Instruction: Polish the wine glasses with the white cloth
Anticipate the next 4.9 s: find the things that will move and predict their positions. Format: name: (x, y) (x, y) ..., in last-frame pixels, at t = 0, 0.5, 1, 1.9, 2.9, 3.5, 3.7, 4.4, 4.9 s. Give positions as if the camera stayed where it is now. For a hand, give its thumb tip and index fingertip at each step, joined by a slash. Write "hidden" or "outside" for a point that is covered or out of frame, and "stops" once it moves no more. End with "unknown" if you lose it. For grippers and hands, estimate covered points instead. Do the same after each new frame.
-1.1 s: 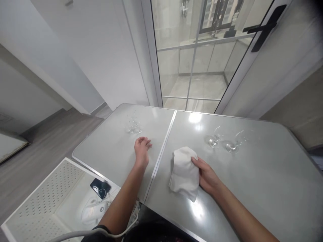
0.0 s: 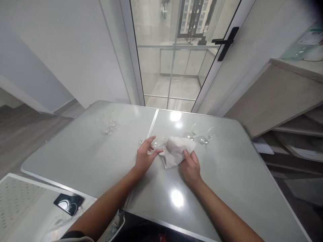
white cloth: (177, 151) (173, 154) (174, 157) (170, 162) (169, 166) (172, 168) (170, 159) (172, 167) (170, 169)
clear wine glass: (157, 143) (164, 153) (167, 156) (164, 156) stops
left hand: (161, 150)/(155, 138) (166, 161)/(163, 149) (166, 163)/(164, 152) (150, 144)/(150, 151) stops
right hand: (184, 150)/(182, 144) (170, 164)/(172, 148) (176, 157)/(177, 148) (168, 164)/(170, 146) (170, 159)/(170, 146) (173, 154)/(171, 146) (165, 169)/(165, 151) (172, 159)/(172, 145) (170, 165)/(171, 146)

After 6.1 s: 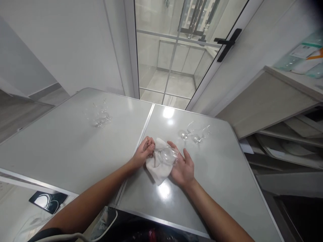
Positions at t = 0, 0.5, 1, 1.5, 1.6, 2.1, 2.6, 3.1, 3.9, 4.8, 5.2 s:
white cloth: (159, 165) (169, 149) (166, 151) (166, 149) (166, 151) (172, 179) (167, 173) (169, 152) (180, 159) (169, 158) (162, 171)
clear wine glass: (166, 156) (164, 144) (162, 157) (159, 157) (160, 159) (160, 167) (160, 166) (160, 157) (173, 153) (172, 144) (159, 151)
left hand: (154, 144)/(149, 147) (150, 140)/(145, 144) (156, 155)/(153, 156) (155, 153)/(151, 156) (156, 156)/(152, 158) (155, 154)/(150, 157) (155, 153)/(151, 156) (152, 146)/(148, 151) (164, 158)/(161, 156) (166, 166)/(171, 153) (156, 149)/(161, 140)
right hand: (183, 148)/(167, 142) (172, 156)/(180, 139) (165, 165)/(159, 151) (162, 166)/(158, 151) (158, 166)/(157, 153) (161, 179)/(159, 166) (158, 174)/(159, 165) (160, 164)/(161, 153) (195, 148)/(183, 142) (170, 153)/(166, 153) (164, 155)/(160, 159)

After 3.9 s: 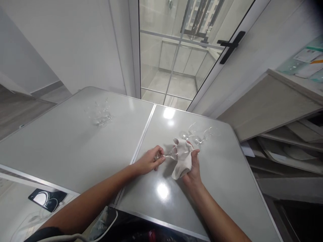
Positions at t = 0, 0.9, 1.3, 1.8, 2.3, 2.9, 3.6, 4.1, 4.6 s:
white cloth: (182, 160) (170, 159) (162, 172) (159, 172) (162, 165) (166, 160) (173, 156) (158, 159) (157, 158)
clear wine glass: (174, 154) (173, 145) (159, 152) (157, 151) (153, 144) (143, 138) (153, 154) (147, 147) (151, 146)
left hand: (165, 159)/(162, 157) (167, 167)/(172, 154) (157, 149)/(162, 141) (155, 148)/(160, 141) (144, 136)/(151, 133) (135, 133)/(140, 128) (147, 169)/(145, 148) (151, 158)/(150, 138) (153, 156)/(155, 137)
right hand: (197, 150)/(185, 143) (172, 154)/(168, 154) (165, 156)/(161, 159) (159, 161)/(158, 165) (163, 162)/(159, 156) (172, 150)/(165, 148) (165, 152)/(170, 157) (161, 173)/(155, 163) (159, 173)/(156, 164)

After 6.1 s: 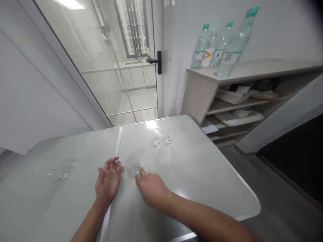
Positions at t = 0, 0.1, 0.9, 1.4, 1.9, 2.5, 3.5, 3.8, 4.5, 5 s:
white cloth: hidden hidden hidden (136, 186) (131, 189) (138, 192) (137, 170) (140, 165) (142, 171) (145, 163)
clear wine glass: (134, 167) (147, 158) (170, 153) stops
clear wine glass: (59, 173) (59, 173) (59, 173) (59, 173) (59, 173) (61, 176) (125, 175) (131, 167) (138, 169) (140, 166)
left hand: (97, 167)/(111, 159) (99, 166)/(112, 160) (109, 168)/(118, 164) (129, 179)/(134, 172) (118, 182)/(124, 167) (59, 176)/(29, 189) (119, 184)/(113, 172) (123, 177)/(119, 164) (124, 175)/(132, 168) (130, 179)/(130, 171)
right hand: (145, 190)/(138, 178) (155, 183)/(150, 169) (171, 168)/(168, 166) (138, 182)/(138, 167) (139, 184)/(140, 175) (140, 186)/(138, 175) (139, 166)/(139, 159) (141, 167)/(142, 158) (138, 183)/(138, 167) (140, 166)/(143, 158)

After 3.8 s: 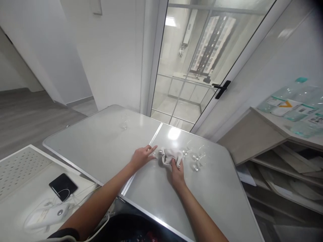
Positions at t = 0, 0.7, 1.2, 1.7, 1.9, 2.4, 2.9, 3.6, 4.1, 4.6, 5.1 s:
white cloth: (171, 157) (172, 162) (177, 158) (172, 159) (173, 158) (171, 160) (171, 161) (173, 162) (176, 162) (170, 168) (173, 168)
clear wine glass: (159, 155) (166, 160) (168, 158) (163, 158) stops
left hand: (155, 157)/(156, 147) (159, 156)/(165, 155) (161, 161)/(163, 156) (155, 146)/(152, 150) (155, 149)/(153, 153) (155, 147)/(153, 151) (153, 146)/(152, 150) (156, 149)/(153, 153) (157, 148)/(154, 152) (156, 147)/(153, 152) (154, 147)/(152, 152)
right hand: (173, 159)/(174, 154) (165, 167)/(170, 157) (173, 157)/(176, 154) (168, 163)/(175, 152) (172, 159)/(173, 152) (171, 160)/(174, 159) (166, 165)/(172, 161) (170, 162)/(174, 160) (171, 162)/(175, 160) (166, 169)/(170, 165) (168, 169)/(172, 167)

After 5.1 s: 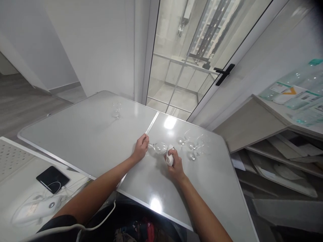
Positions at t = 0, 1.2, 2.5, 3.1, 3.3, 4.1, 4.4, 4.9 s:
white cloth: (170, 158) (161, 156) (163, 159) (159, 162) (167, 160) (155, 164) (160, 159) (157, 162)
clear wine glass: (159, 148) (160, 153) (159, 154) (163, 155) (160, 157) (160, 157) (153, 152) (160, 155)
left hand: (149, 137)/(147, 143) (152, 139)/(149, 145) (155, 144)/(152, 149) (152, 142)/(150, 147) (153, 142)/(151, 147) (150, 144)/(148, 149) (153, 142)/(150, 148) (150, 143)/(149, 149)
right hand: (164, 160)/(168, 158) (166, 160)/(164, 144) (160, 168)/(156, 165) (162, 158)/(161, 151) (162, 158)/(160, 153) (161, 155)/(155, 154) (160, 163)/(156, 159) (159, 156)/(158, 153)

